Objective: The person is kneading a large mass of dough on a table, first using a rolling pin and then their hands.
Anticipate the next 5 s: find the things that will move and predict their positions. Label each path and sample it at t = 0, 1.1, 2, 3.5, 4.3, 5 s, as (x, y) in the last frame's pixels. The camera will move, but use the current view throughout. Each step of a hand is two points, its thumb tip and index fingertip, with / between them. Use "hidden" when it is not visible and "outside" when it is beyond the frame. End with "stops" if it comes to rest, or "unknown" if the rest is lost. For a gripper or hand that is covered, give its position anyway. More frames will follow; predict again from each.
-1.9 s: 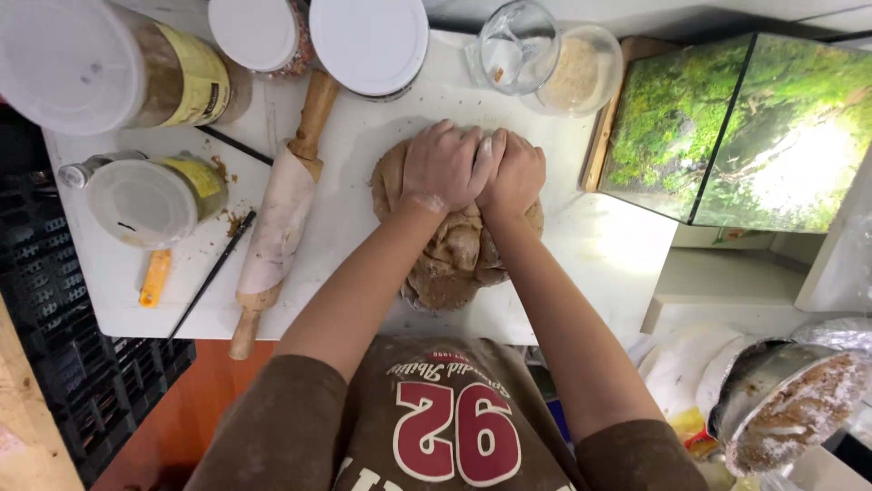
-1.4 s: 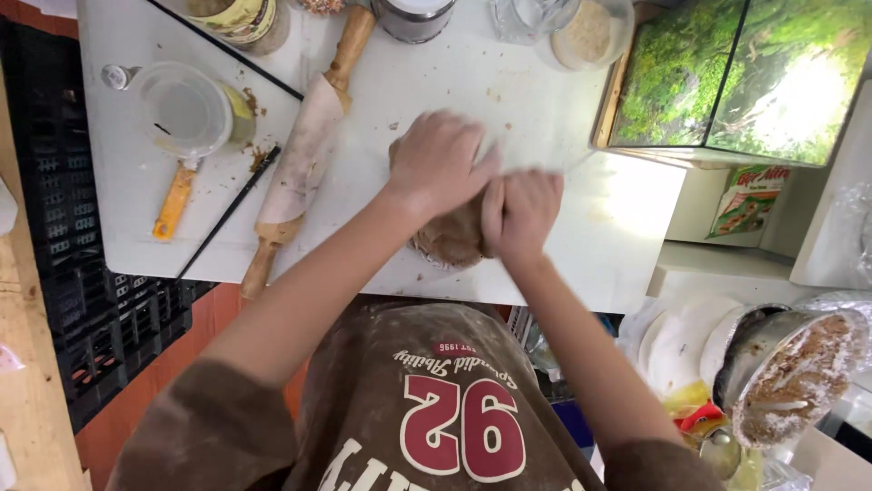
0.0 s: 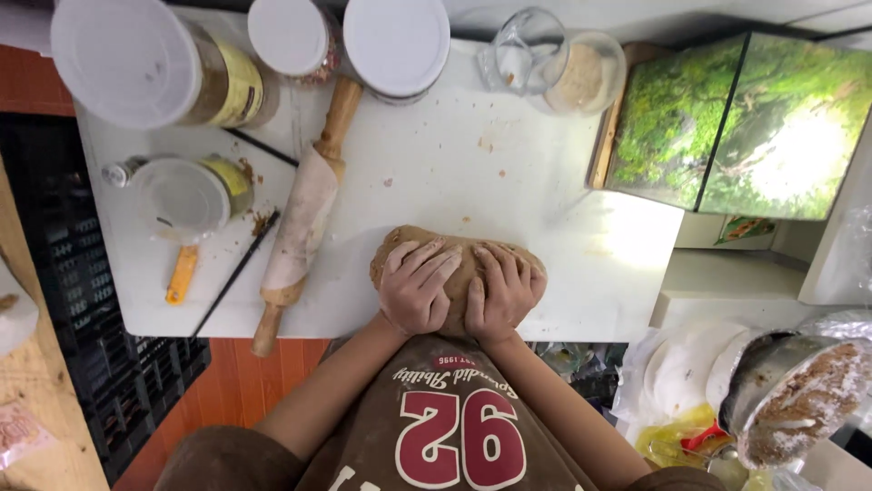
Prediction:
large mass of brown dough: (458, 276) (468, 235) (455, 313) (454, 258) (459, 299) (461, 283)
left hand: (442, 283)/(456, 252) (473, 167)/(469, 158) (458, 290)/(456, 245) (426, 289)/(379, 210) (419, 267)/(377, 229) (416, 309)/(420, 246)
right hand: (473, 277)/(480, 244) (508, 178)/(504, 186) (481, 286)/(506, 242) (499, 282)/(545, 236) (506, 269)/(525, 249) (519, 299)/(533, 226)

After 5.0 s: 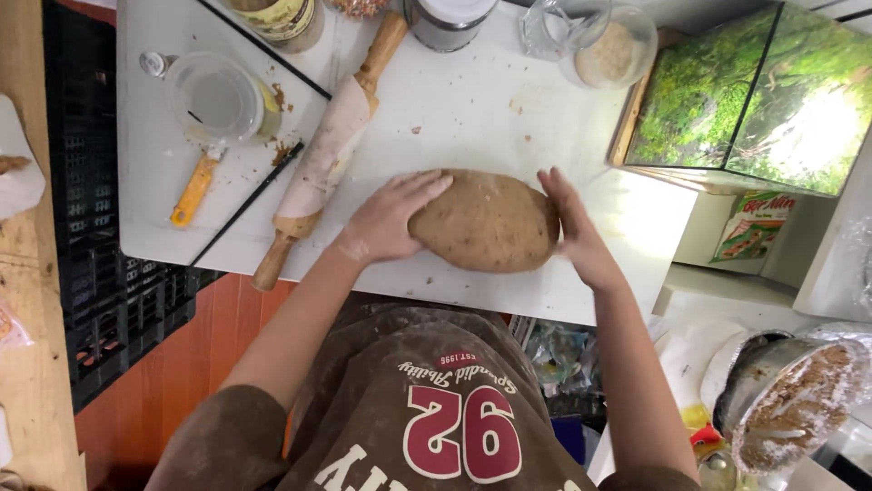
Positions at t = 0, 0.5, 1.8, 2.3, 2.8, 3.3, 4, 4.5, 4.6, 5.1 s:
large mass of brown dough: (484, 220) (485, 162) (514, 170) (519, 156) (517, 150) (501, 158) (473, 199) (479, 161) (483, 154) (489, 140)
left hand: (434, 244)/(449, 176) (453, 157)/(454, 105) (447, 181)/(478, 181) (451, 189)/(437, 175) (526, 202)/(516, 106) (481, 175)/(487, 98) (484, 180)/(485, 136) (459, 151)/(460, 104) (463, 135)/(465, 91) (477, 98)/(482, 61)
right hand: (541, 238)/(560, 171) (529, 190)/(550, 127) (525, 184)/(579, 129) (537, 229)/(593, 125) (531, 163)/(588, 103) (498, 210)/(515, 164) (517, 217)/(532, 185) (513, 154)/(519, 132) (518, 143)/(523, 122) (535, 111)/(530, 99)

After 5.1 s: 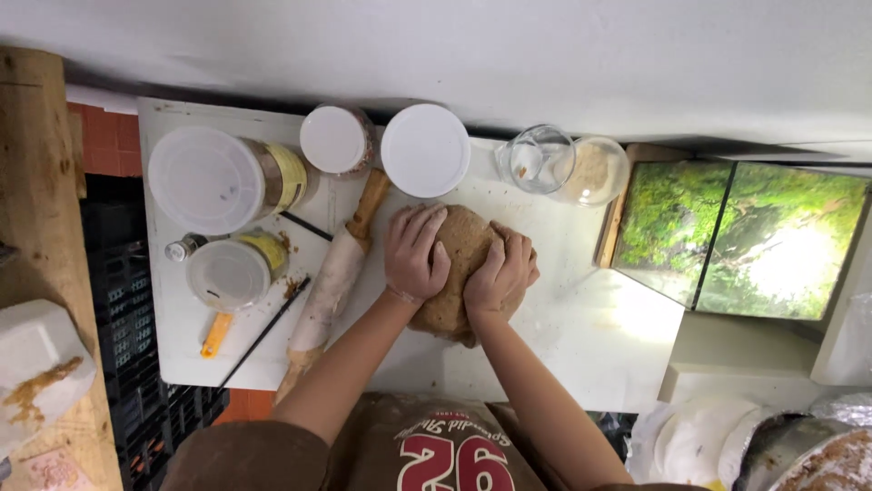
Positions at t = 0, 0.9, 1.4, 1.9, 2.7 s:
large mass of brown dough: (456, 269) (455, 310) (440, 357) (453, 310) (453, 293)
left hand: (440, 237)/(441, 205) (432, 333)/(422, 326) (456, 363)/(448, 327) (461, 313)/(465, 289) (458, 236)/(451, 240)
right hand: (496, 239)/(493, 222) (523, 317)/(513, 314) (463, 342)/(477, 312) (472, 304)/(476, 282) (483, 238)/(482, 240)

